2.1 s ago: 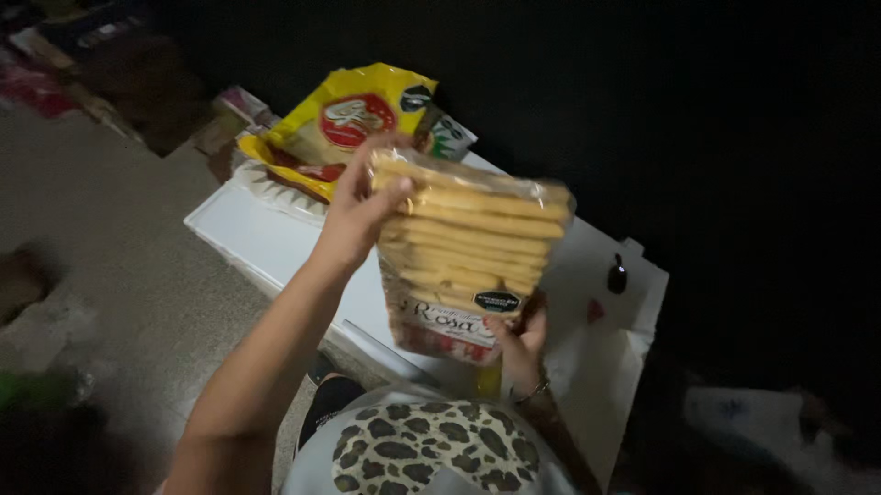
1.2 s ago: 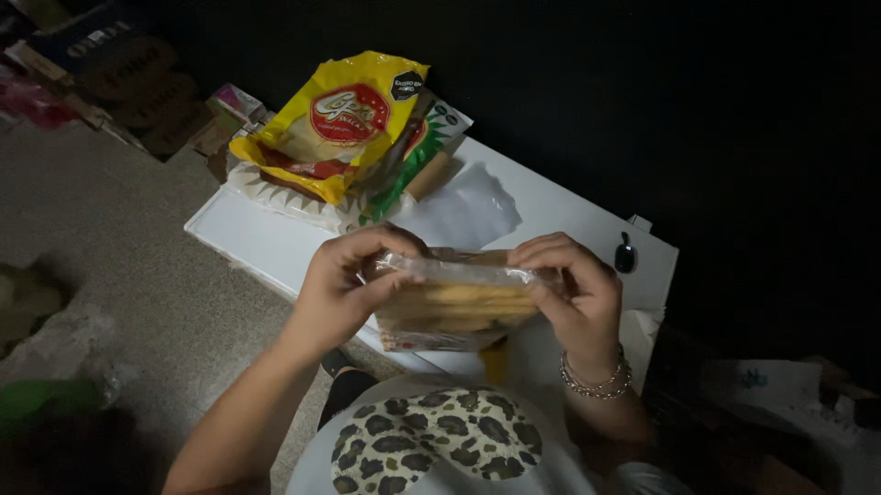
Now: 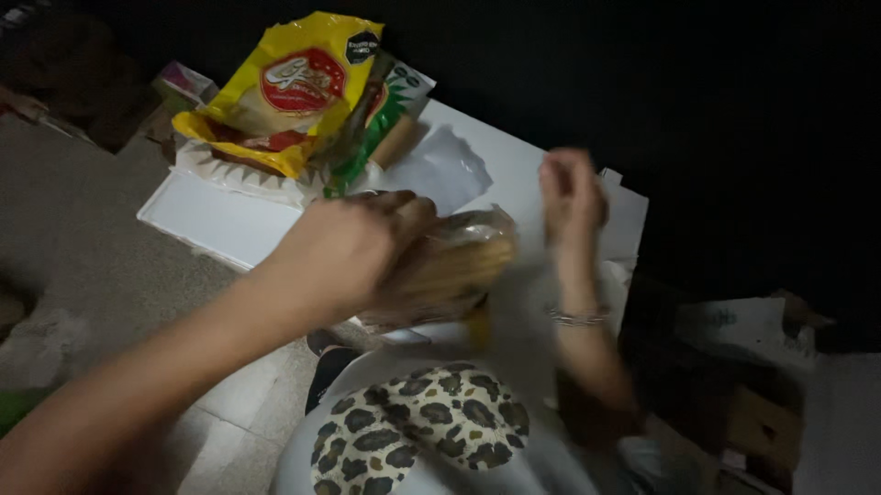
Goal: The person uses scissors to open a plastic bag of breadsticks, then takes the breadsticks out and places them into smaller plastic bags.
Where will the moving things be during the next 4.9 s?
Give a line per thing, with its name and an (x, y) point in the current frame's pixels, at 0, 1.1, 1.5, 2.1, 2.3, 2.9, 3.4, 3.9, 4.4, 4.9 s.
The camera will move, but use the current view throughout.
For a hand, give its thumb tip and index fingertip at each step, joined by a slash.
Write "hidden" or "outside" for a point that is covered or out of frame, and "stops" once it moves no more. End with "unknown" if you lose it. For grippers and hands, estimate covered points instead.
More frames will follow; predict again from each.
large Rosa breadstick package: (434, 275) (401, 275) (405, 275) (401, 295) (403, 295) (410, 298) (412, 301) (421, 309) (422, 318) (408, 313)
black-handled scissors: hidden (591, 241) (566, 212) (540, 234) (553, 226) (554, 247) (531, 253) (519, 266) (504, 280) (480, 277)
left hand: (420, 260)/(417, 228) (418, 229)/(416, 206) (412, 223)/(387, 222) (459, 253)/(429, 246) (456, 254)/(466, 244) (462, 249)/(438, 243) (467, 249)/(445, 240) (472, 262)/(456, 247) (495, 278)/(439, 276) (494, 270)/(476, 257)
right hand: (543, 168)/(551, 158) (572, 284)/(596, 235) (576, 262)/(571, 197) (569, 277)/(552, 221) (588, 266)/(562, 204) (590, 277)/(580, 248) (560, 292)/(555, 242) (548, 314)/(553, 259) (530, 299)/(534, 269) (502, 307)/(539, 270)

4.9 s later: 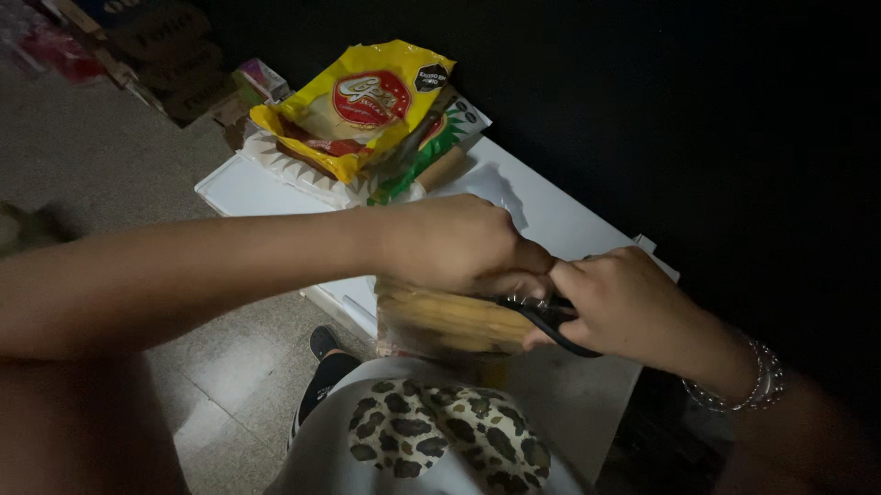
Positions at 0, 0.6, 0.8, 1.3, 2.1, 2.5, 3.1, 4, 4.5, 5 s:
large Rosa breadstick package: (452, 320) (452, 325) (455, 329) (479, 333) (492, 337) (458, 334) (467, 324) (501, 327) (500, 346) (525, 342)
black-handled scissors: (516, 302) (507, 303) (499, 301) (647, 248) hidden hidden hidden hidden (560, 297) (560, 297)
clear plastic wrapper strip: hidden (551, 286) (532, 273) (557, 287) (570, 287) (558, 245) (282, 207) (350, 83) hidden hidden
left hand: (543, 295)/(524, 281) (545, 292)/(532, 273) (540, 259)/(521, 274) (556, 286)/(510, 292) (555, 297)/(546, 263) (535, 256)/(518, 255) (205, 127)/(231, 161) (351, 106)/(345, 69) (445, 206)/(437, 204) (435, 186)/(437, 154)
right hand: (532, 336)/(575, 306) (526, 320)/(570, 313) (507, 343)/(550, 306) (650, 279)/(638, 227) (606, 298)/(611, 291) (471, 308)/(482, 306) (496, 312)/(499, 298) (560, 310)/(563, 295) (527, 339)/(528, 321) (536, 343)/(559, 312)

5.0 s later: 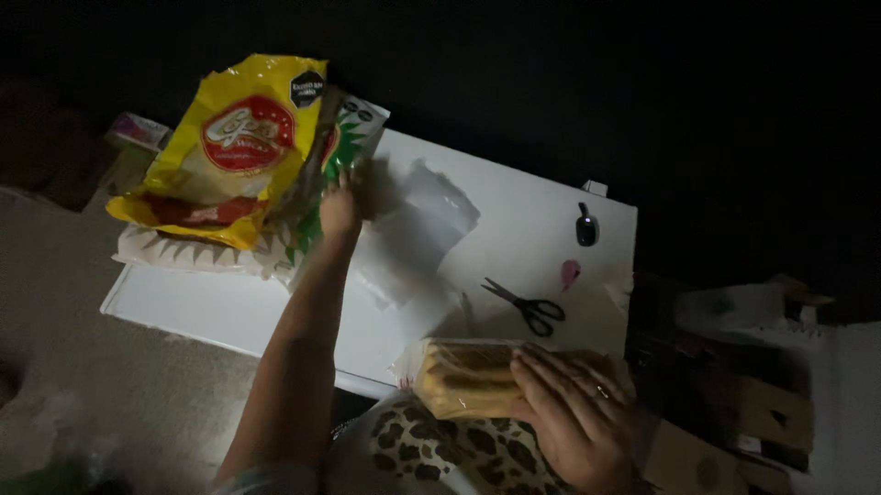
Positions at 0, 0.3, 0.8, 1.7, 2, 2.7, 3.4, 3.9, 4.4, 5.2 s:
large Rosa breadstick package: (493, 381) (497, 363) (466, 386) (378, 351) (440, 322) (543, 226) (541, 238) (532, 248) stops
short broken breadstick piece: hidden hidden hidden hidden hidden hidden hidden (474, 363) (392, 371) (392, 371)
left hand: (355, 203)/(342, 168) (386, 227)/(385, 215) (457, 421)/(421, 309) (315, 350)/(313, 277) (411, 292)/(419, 251) (576, 212)/(576, 200) (459, 326)/(465, 307) (441, 372)/(447, 357) (492, 359)/(499, 347) (385, 308)/(391, 298)
right hand: (501, 397)/(513, 359) (508, 387)/(520, 353) (476, 382)/(479, 360) (536, 304)/(535, 303) (581, 352)/(567, 353) (567, 304)/(556, 318) (523, 361)/(529, 360) (496, 382)/(506, 361) (510, 368)/(514, 353) (504, 361)/(505, 343)

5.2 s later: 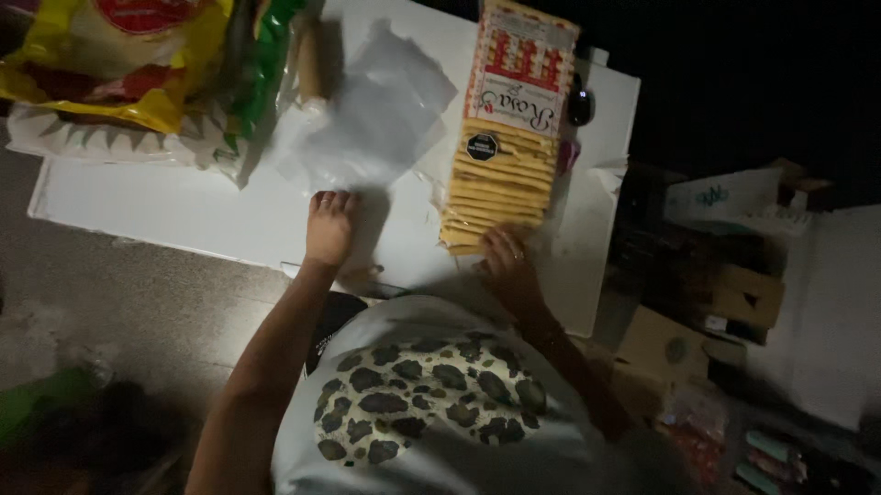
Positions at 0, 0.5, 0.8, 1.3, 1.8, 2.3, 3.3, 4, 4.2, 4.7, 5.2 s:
small clear plastic bag: (351, 144) (372, 193) (348, 233) (370, 228) (351, 233) (356, 217) (299, 266) (315, 269) (310, 259) (346, 235) (379, 204)
handful of breadsticks: hidden hidden hidden hidden hidden hidden (474, 248) (474, 245) (477, 235) (454, 239) (399, 230)
left hand: (351, 208)/(356, 198) (358, 244)/(357, 245) (328, 286)/(330, 288) (368, 266)/(352, 243) (290, 251)/(281, 230) (317, 255)/(336, 244) (249, 283)/(268, 293) (269, 276)/(287, 291) (256, 263)/(271, 249) (292, 218)/(291, 217) (338, 187)/(338, 176)
right hand: (480, 259)/(481, 241) (431, 196)/(404, 207) (437, 168)/(395, 174) (373, 249)/(391, 246) (380, 198)/(393, 202) (386, 199)/(359, 157) (490, 256)/(493, 239) (480, 263)/(484, 233) (473, 268)/(487, 249) (445, 272)/(447, 239) (401, 265)/(417, 232)

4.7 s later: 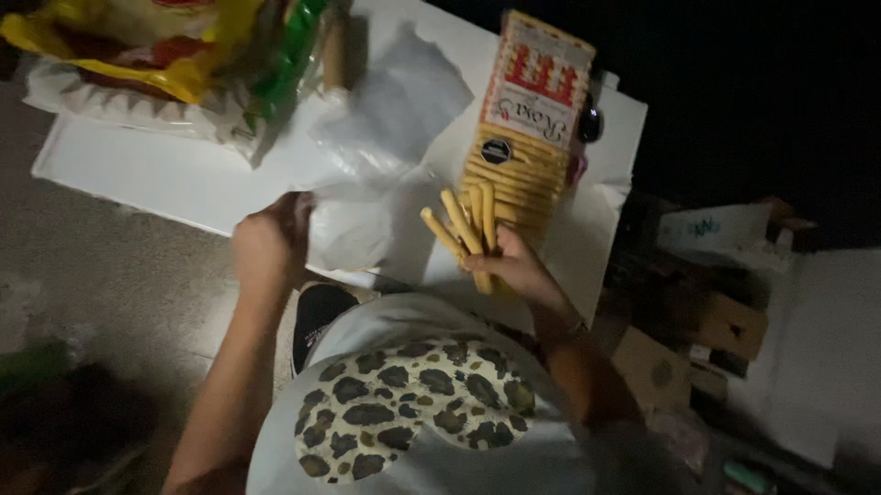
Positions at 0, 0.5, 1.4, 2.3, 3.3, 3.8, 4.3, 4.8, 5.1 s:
small clear plastic bag: (355, 227) (388, 202) (381, 227) (347, 241) (377, 229) (383, 230) (346, 222) (355, 230) (357, 227)
handful of breadsticks: (468, 237) (413, 224) (380, 227) (348, 249) (364, 252) (354, 242) (342, 231) (353, 242) (356, 237)
golden breadstick: hidden hidden hidden (486, 240) (438, 260) hidden hidden hidden hidden
golden breadstick: hidden hidden hidden hidden hidden hidden (498, 235) (485, 239) (483, 256)
left hand: (309, 201)/(307, 201) (359, 175)/(359, 164) (362, 194)/(365, 173) (296, 190)/(314, 198) (344, 185)/(343, 180) (368, 177)/(359, 178) (299, 166)/(315, 172) (312, 176)/(318, 176) (327, 178)/(327, 173)
right hand: (457, 268)/(460, 237) (411, 259)/(430, 228) (383, 246)/(374, 241) (504, 253)/(509, 238) (455, 284)/(453, 262) (377, 234)/(376, 231) (495, 253)/(494, 274) (504, 254)/(508, 250) (512, 284)/(511, 263)

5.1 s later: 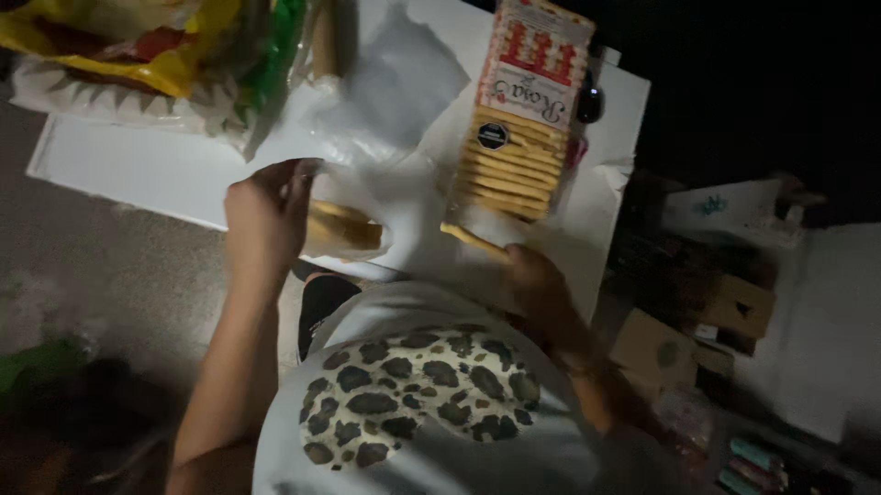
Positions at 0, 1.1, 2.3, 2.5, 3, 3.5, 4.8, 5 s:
small clear plastic bag: (344, 217) (330, 201) (341, 218) (337, 221) (345, 228) (349, 222) (374, 242) (373, 241)
handful of breadsticks: (344, 228) (329, 212) (340, 229) (336, 231) (343, 239) (349, 230) (369, 244) (369, 243)
small bunch of breadsticks: hidden hidden (492, 208) (492, 208) (492, 207) (497, 230) hidden hidden
left hand: (310, 169)/(311, 164) (268, 153)/(291, 156) (297, 165)/(306, 167) (294, 170)/(306, 176) (305, 175)/(315, 178) (314, 172)/(327, 169) (341, 194)/(351, 194) (337, 201)/(344, 197)
right hand: (507, 269)/(505, 248) (495, 224)/(496, 213) (504, 232)/(516, 213) (503, 233)/(516, 213) (512, 211)/(514, 207) (516, 253)/(524, 232) (512, 232)/(511, 210) (509, 219)/(511, 198)

